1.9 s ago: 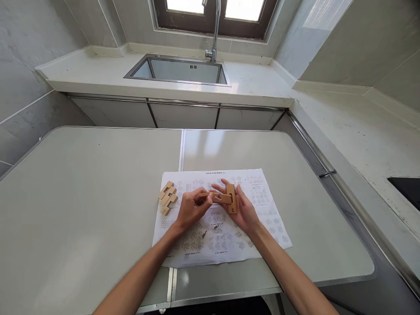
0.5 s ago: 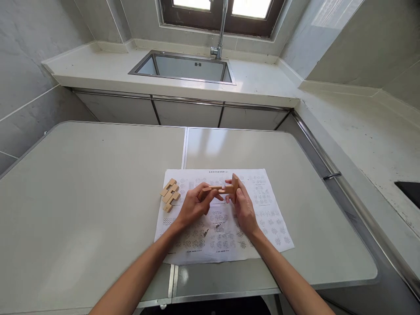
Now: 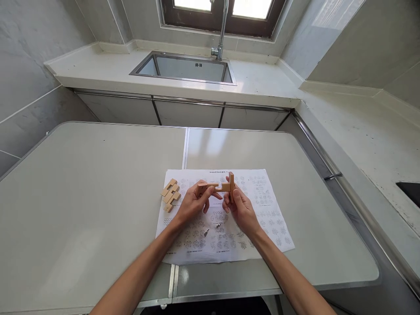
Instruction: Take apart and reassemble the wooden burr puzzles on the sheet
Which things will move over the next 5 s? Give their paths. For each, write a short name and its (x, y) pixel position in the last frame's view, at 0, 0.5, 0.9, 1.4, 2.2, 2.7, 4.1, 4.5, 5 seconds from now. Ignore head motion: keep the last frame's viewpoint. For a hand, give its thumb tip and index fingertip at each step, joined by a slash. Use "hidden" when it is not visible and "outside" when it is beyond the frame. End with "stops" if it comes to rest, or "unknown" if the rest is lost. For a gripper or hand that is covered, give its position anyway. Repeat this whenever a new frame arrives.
dark wooden cross puzzle: (230, 187) (228, 189) (228, 188) (227, 190) (228, 191) (229, 190) (220, 208) (217, 210) (215, 209)
dark wooden puzzle slat: (209, 186) (210, 187) (211, 187) (211, 187) (212, 187) (201, 179) (210, 199) (209, 202) (214, 202)
left hand: (215, 187)/(218, 189) (216, 189)/(217, 194) (217, 190)/(218, 194) (217, 189)/(219, 194) (218, 191)/(221, 190) (200, 175)/(211, 180) (208, 185)/(207, 196) (211, 187)/(211, 196) (211, 186)/(218, 197)
right hand: (235, 189)/(225, 178) (232, 190)/(221, 182) (230, 190)/(220, 182) (233, 189)/(222, 185) (230, 191)/(221, 189) (234, 190)/(224, 183) (223, 198)/(216, 205) (220, 200)/(211, 204) (221, 199)/(212, 204)

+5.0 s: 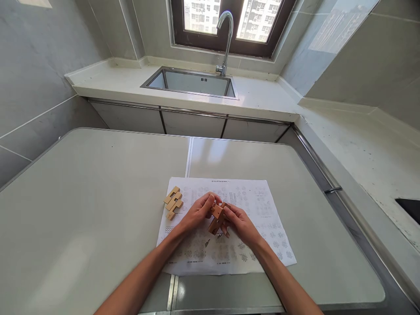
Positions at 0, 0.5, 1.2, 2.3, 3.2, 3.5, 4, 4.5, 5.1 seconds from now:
dark wooden cross puzzle: (218, 218) (218, 206) (219, 208) (218, 210) (221, 210) (221, 209) (252, 189) (265, 189) (266, 188)
left hand: (215, 195)/(221, 206) (223, 207)/(225, 193) (230, 220)/(227, 193) (228, 222)/(226, 195) (231, 223)/(226, 198) (230, 221)/(225, 197) (226, 211)/(223, 193) (225, 210)/(223, 198) (224, 211)/(225, 203)
right hand: (224, 208)/(215, 212) (226, 207)/(220, 205) (225, 206)/(223, 204) (226, 208)/(224, 206) (228, 206)/(227, 206) (230, 204)/(229, 204) (263, 192)/(263, 193) (277, 190)/(279, 194) (258, 195)/(262, 203)

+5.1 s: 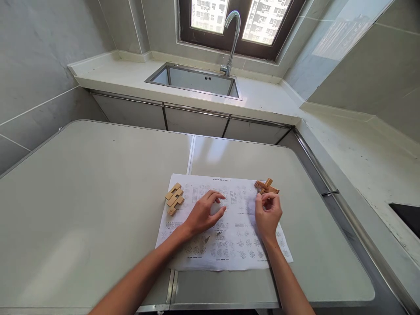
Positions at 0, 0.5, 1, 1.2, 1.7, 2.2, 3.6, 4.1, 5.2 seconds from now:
light wooden burr puzzle: (175, 199) (175, 199) (175, 199) (175, 205) (178, 201) hidden (208, 235) (205, 239) (204, 240)
light notched wooden bar: hidden hidden hidden hidden hidden hidden (228, 234) (219, 244) (202, 241)
left hand: (225, 208)/(226, 201) (225, 216)/(230, 210) (186, 218)/(192, 195) (184, 213)/(189, 195) (186, 206)/(185, 194) (219, 229)/(214, 214) (210, 257)/(207, 223) (208, 258)/(204, 225) (207, 265)/(203, 229)
right hand: (259, 194)/(262, 202) (235, 200)/(246, 211) (234, 201)/(244, 212) (234, 201)/(244, 211) (234, 201)/(243, 211) (232, 204)/(242, 213) (232, 245)/(228, 241) (226, 250)/(218, 243) (208, 246)/(206, 240)

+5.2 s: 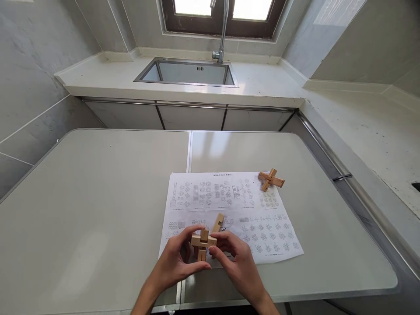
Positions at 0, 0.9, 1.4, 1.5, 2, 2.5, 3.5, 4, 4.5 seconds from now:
light wooden burr puzzle: (203, 243) (200, 242) (200, 242) (199, 242) (197, 238) (195, 237) (193, 242) (196, 245) (195, 246)
light notched wooden bar: (204, 241) (201, 237) (200, 237) (200, 237) (197, 234) (195, 232) (193, 237) (197, 240) (196, 241)
light notched wooden bar: (218, 224) (218, 224) (217, 225) (216, 228) (227, 237) (225, 239) (210, 250) (202, 250) (198, 250)
left hand: (212, 266)/(206, 229) (209, 266)/(200, 230) (208, 264)/(199, 229) (208, 263)/(200, 230) (206, 258)/(195, 226) (206, 255)/(193, 225) (206, 265)/(193, 229) (208, 263)/(196, 233) (208, 262)/(196, 232)
right hand: (210, 246)/(209, 239) (220, 238)/(218, 229) (214, 236)/(219, 214) (214, 236)/(217, 216) (231, 244)/(226, 228) (237, 238)/(219, 227) (218, 257)/(208, 235) (204, 255)/(203, 232) (203, 250)/(202, 231)

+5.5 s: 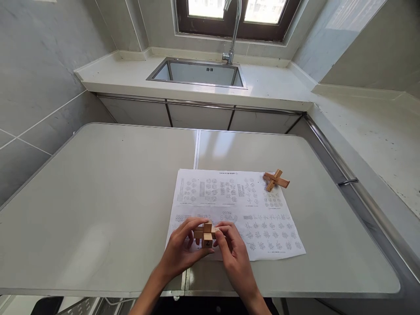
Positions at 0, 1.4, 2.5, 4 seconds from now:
light wooden burr puzzle: (205, 234) (281, 200) (275, 197) (275, 197)
left hand: (214, 247)/(209, 222) (209, 236)/(206, 218) (185, 180)/(185, 180) (189, 185)/(188, 186)
right hand: (219, 229)/(212, 239) (284, 204)/(288, 206) (255, 227)/(254, 231) (256, 226)/(252, 230)

